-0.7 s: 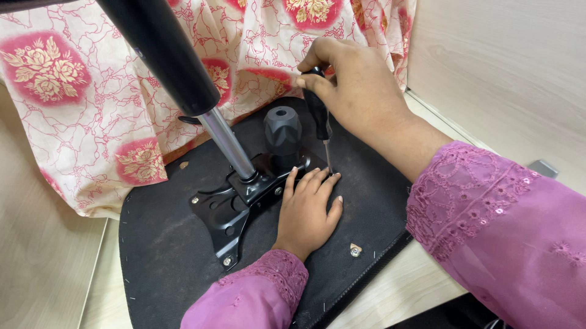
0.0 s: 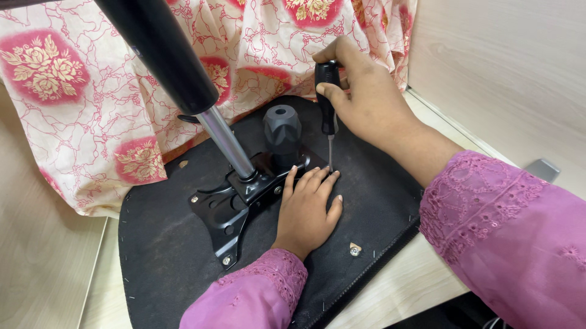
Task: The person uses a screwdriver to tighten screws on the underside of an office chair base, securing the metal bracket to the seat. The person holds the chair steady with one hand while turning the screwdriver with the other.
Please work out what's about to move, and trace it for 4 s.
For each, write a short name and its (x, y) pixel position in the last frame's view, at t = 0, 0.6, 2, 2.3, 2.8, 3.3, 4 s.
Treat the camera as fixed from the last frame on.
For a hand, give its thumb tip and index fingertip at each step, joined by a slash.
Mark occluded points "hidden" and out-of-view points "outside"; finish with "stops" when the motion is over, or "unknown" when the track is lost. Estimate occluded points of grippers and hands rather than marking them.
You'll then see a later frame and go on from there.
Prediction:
black-handled screwdriver: (329, 114) (335, 110) (317, 116) (316, 122) (313, 125) (310, 124) (328, 113)
right hand: (323, 90)/(323, 60) (336, 65)/(327, 46) (310, 80)/(305, 55) (293, 94)/(312, 71) (301, 87)/(287, 59) (293, 90)/(285, 70) (325, 85)/(323, 56)

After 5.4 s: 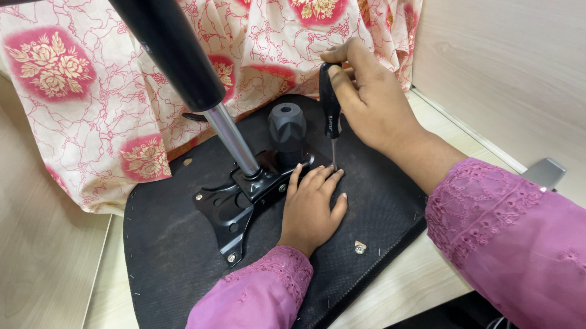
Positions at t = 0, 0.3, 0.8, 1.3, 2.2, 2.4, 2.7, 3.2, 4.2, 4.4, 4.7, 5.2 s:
black-handled screwdriver: (331, 115) (324, 117) (321, 118) (327, 116) (339, 115) (335, 112) (334, 113) (334, 115) (377, 102) (350, 131) (335, 153) (341, 155)
right hand: (331, 69)/(328, 57) (316, 81)/(315, 71) (305, 78)/(310, 67) (325, 81)/(321, 59) (331, 81)/(336, 58) (338, 79)/(333, 54) (331, 79)/(330, 57) (330, 87)/(328, 58) (388, 111)/(389, 95) (364, 150)/(356, 134) (358, 181)/(340, 162) (354, 193)/(355, 149)

